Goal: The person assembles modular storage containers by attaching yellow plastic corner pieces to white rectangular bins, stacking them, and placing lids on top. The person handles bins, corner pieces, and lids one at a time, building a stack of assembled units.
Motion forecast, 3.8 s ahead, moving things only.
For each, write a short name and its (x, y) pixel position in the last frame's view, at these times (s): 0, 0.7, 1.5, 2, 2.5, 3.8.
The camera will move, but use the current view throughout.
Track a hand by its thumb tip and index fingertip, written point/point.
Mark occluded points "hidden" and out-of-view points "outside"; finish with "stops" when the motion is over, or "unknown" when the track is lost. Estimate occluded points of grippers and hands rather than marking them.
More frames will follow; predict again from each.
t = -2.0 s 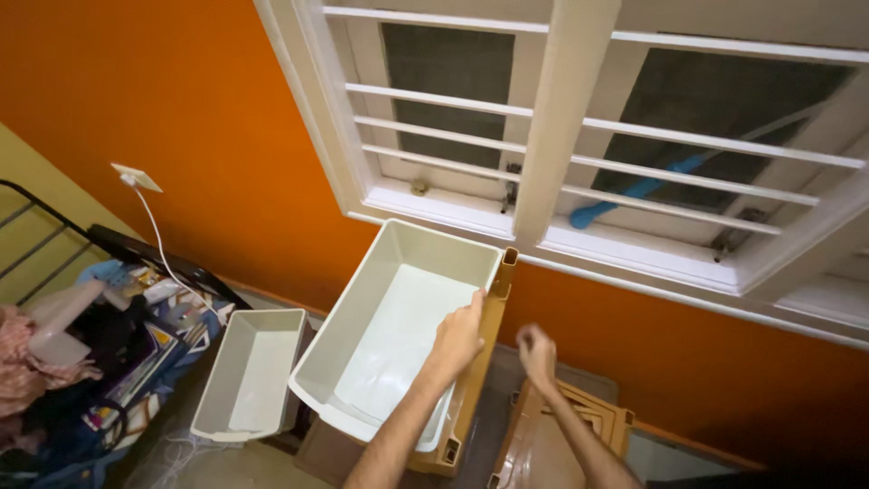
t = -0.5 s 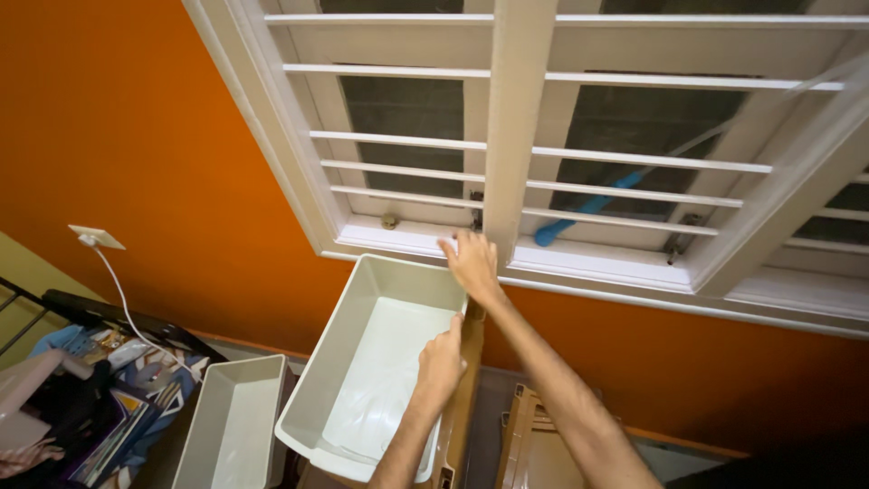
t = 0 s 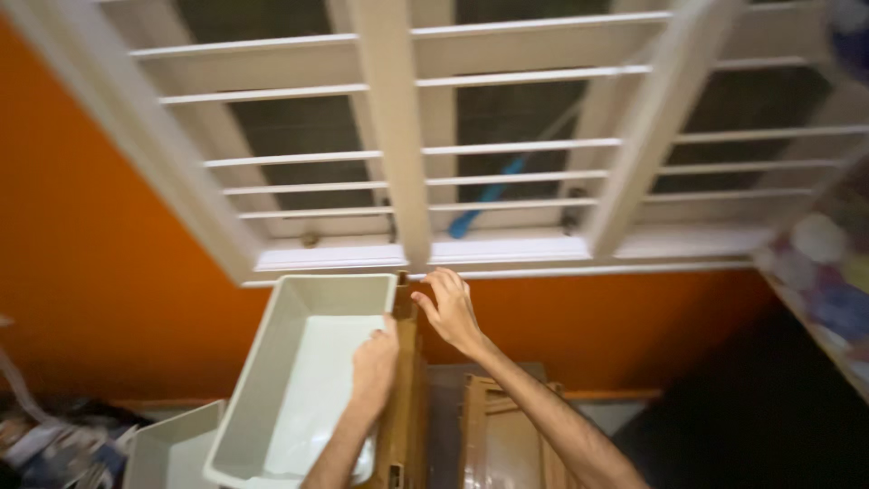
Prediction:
white rectangular plastic bin: (310, 380) (411, 323) (411, 323) (411, 323) (411, 323) (323, 363)
yellow plastic corner post: hidden outside outside outside outside (244, 272)
left hand: (384, 341)/(383, 315) (736, 365)/(747, 342) outside outside outside (287, 328)/(268, 309)
right hand: (416, 296)/(424, 283) (794, 359)/(830, 345) outside outside outside (270, 260)/(281, 235)

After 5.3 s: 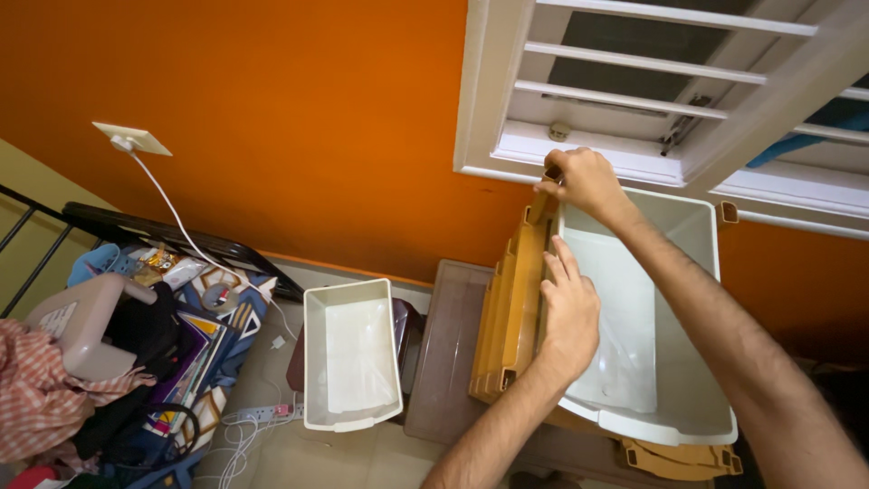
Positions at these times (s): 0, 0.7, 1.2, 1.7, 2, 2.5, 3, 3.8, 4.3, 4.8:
left hand: (577, 303)/(562, 275) (579, 300)/(566, 273) (578, 300)/(564, 273) (586, 299)/(569, 271) (589, 302)/(572, 273) (587, 300)/(570, 275) (593, 306)/(576, 279) (594, 304)/(573, 276) (536, 252)/(529, 237) (541, 243)/(517, 215)
right hand: (536, 191)/(552, 170) (539, 171)/(541, 162) (542, 184)/(551, 166) (543, 193)/(550, 173) (544, 193)/(549, 175) (545, 193)/(552, 179) (557, 186)/(553, 172) (552, 185)/(550, 174) (552, 186)/(546, 176) (559, 178)/(557, 176)

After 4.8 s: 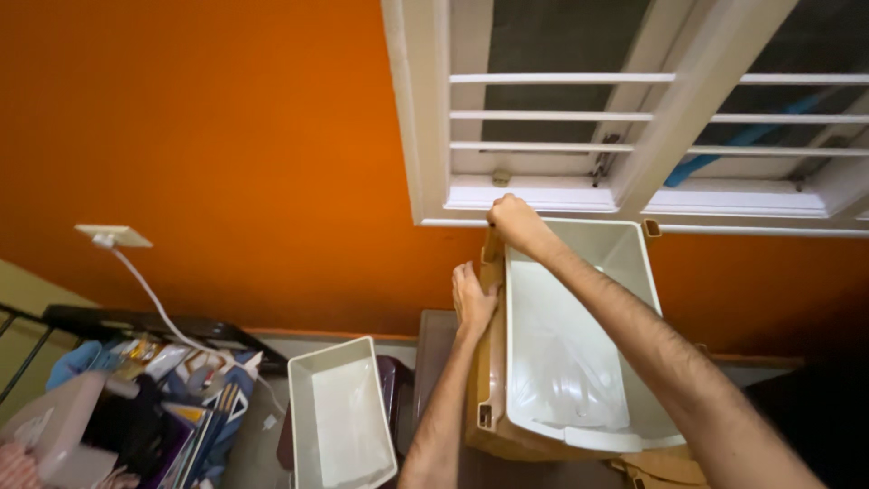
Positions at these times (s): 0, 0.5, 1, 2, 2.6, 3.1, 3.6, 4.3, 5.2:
left hand: (496, 284)/(469, 261) (493, 262)/(483, 257) (487, 265)/(480, 259) outside outside unknown
right hand: (499, 223)/(497, 221) (501, 231)/(497, 224) (495, 233)/(490, 222) outside outside outside unknown

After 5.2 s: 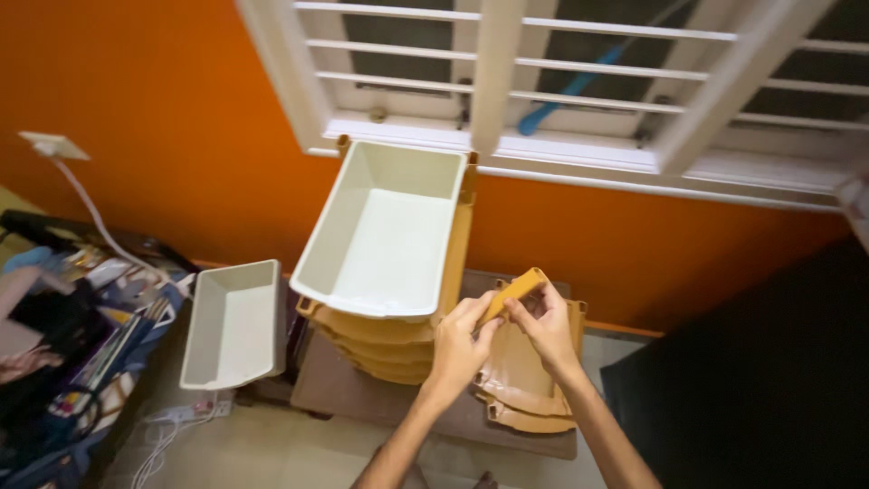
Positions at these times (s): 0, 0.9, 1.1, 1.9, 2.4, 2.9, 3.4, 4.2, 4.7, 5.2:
yellow plastic corner post: (513, 293) (347, 288) (333, 288) (362, 331) (374, 333) (421, 346) (508, 329) (470, 304) (462, 304) (460, 301)
left hand: (499, 317)/(492, 291) (331, 320)/(310, 289) (310, 315)/(288, 292) (322, 352)/(322, 324) (328, 337)/(346, 334) (372, 354)/(390, 341) (452, 372)/(445, 341) (449, 372)/(444, 323) stops
right hand: (510, 300)/(516, 284) (386, 284)/(395, 266) (385, 290)/(390, 279) (390, 335)/(402, 327) (411, 334)/(410, 317) (438, 358)/(444, 329) (513, 335)/(508, 336) (457, 313)/(475, 293) (451, 316)/(466, 303) (448, 320)/(461, 299)

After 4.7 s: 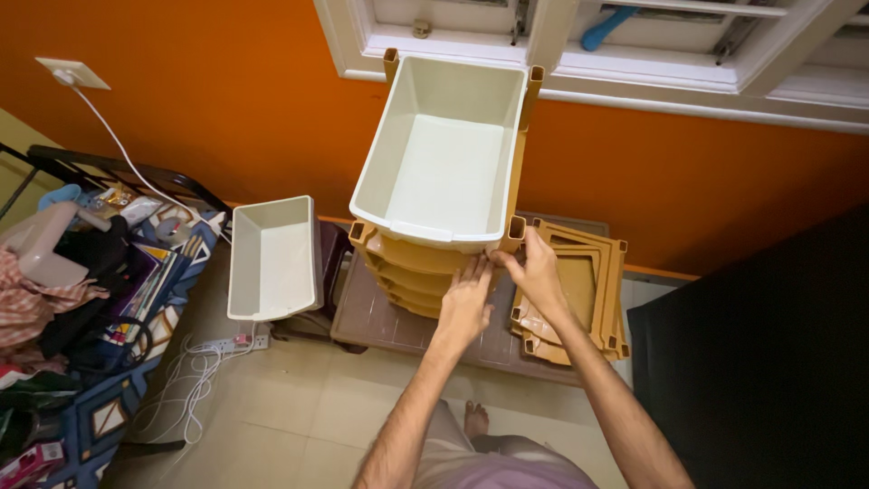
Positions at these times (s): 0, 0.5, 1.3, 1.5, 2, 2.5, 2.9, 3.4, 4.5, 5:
left hand: (489, 308)/(488, 257) (489, 308)/(486, 257) (489, 309)/(488, 257) (488, 309)/(488, 257) (491, 307)/(490, 256) (489, 307)/(488, 260) (489, 310)/(488, 257) (486, 308)/(488, 258) (398, 284)/(395, 253) (421, 297)/(422, 277)
right hand: (498, 251)/(515, 237) (495, 254)/(509, 234) (506, 255)/(510, 231) (507, 256)/(510, 233) (505, 256)/(509, 235) (507, 178)/(519, 161) (457, 188)/(480, 155) (456, 190)/(480, 161) (506, 262)/(512, 237) (499, 274)/(517, 252)

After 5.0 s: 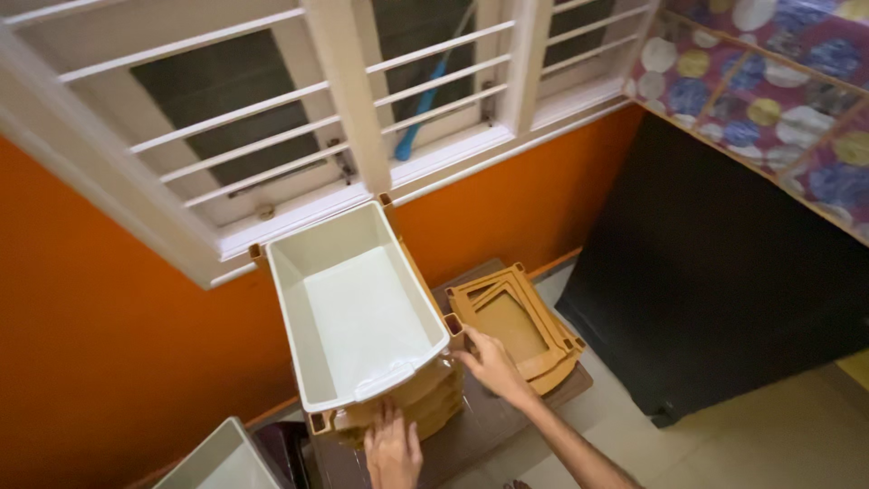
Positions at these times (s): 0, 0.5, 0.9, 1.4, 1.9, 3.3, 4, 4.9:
yellow plastic corner post: hidden hidden outside outside outside outside (832, 44) (553, 177)
left hand: (409, 423)/(398, 405) (439, 434)/(415, 391) (478, 403)/(468, 375) (693, 266)/(685, 248) outside outside (785, 58)/(782, 56) (555, 203)/(550, 206)
right hand: (459, 355)/(459, 327) (468, 350)/(471, 328) (521, 344)/(525, 322) (834, 177)/(847, 163) outside outside outside (558, 182)/(562, 148)

